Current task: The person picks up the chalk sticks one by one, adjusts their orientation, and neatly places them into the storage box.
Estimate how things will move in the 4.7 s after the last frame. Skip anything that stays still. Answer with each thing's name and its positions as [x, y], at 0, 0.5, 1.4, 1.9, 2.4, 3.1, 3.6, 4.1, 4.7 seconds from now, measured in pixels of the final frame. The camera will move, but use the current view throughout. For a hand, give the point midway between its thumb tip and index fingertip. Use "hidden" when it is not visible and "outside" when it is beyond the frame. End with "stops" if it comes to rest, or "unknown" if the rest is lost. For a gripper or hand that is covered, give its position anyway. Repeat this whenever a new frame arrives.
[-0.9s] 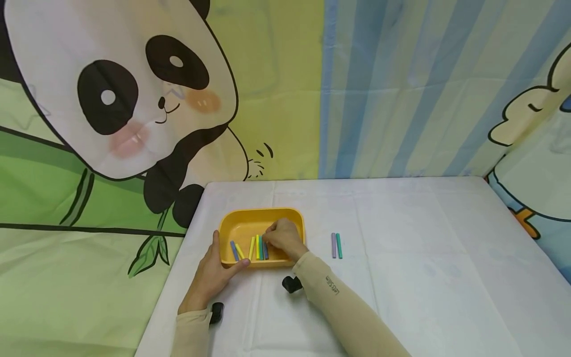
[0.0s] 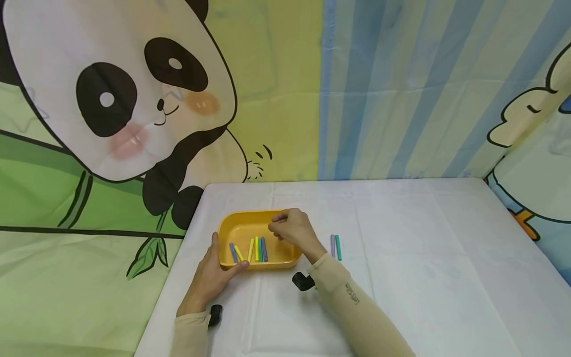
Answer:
right hand: [268, 226] [282, 220] [324, 225] [338, 234] [341, 240] stops

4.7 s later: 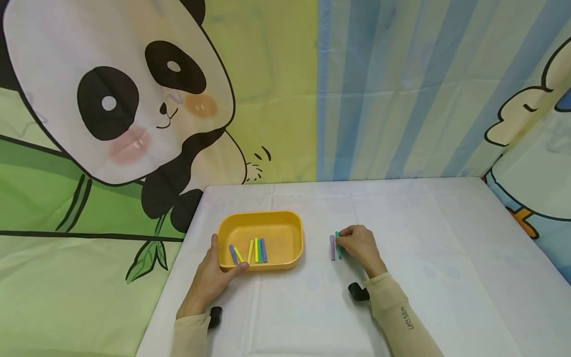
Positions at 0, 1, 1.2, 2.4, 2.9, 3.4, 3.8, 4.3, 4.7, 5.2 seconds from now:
teal green chalk stick: [339, 245] [318, 228] [309, 228] [272, 238] [267, 244] [268, 249] stops
right hand: [338, 241] [315, 223] [305, 223] [268, 235] [263, 241] [264, 245] [263, 245] [263, 240] [263, 233] [274, 223]

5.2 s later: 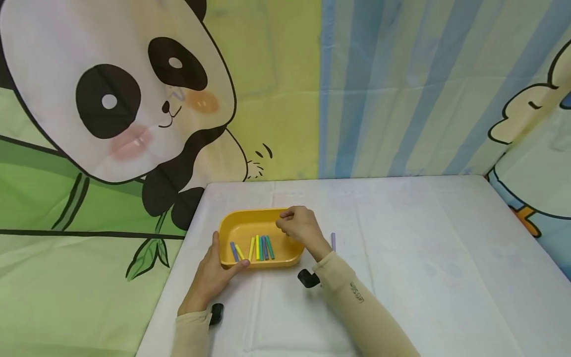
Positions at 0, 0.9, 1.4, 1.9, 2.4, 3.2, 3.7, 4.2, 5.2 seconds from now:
light purple chalk stick: [333, 243] [333, 243] [333, 243] [333, 243] [335, 245] [334, 245] [334, 245] [335, 242] [320, 229]
right hand: [276, 222] [312, 220] [325, 227] [333, 234] [334, 239] [333, 240] [334, 240] [333, 238] [318, 225]

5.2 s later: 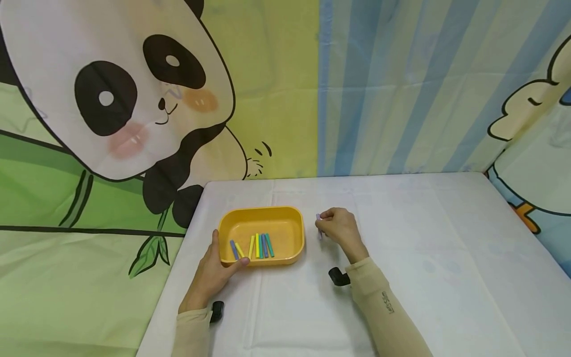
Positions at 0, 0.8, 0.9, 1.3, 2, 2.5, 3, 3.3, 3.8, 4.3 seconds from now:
light purple chalk stick: [319, 226] [295, 225] [293, 225] [283, 229] [273, 235] [272, 240] [272, 243] stops
right hand: [317, 222] [292, 220] [290, 220] [280, 225] [269, 231] [268, 237] [269, 240] [269, 239] [268, 235] [278, 218]

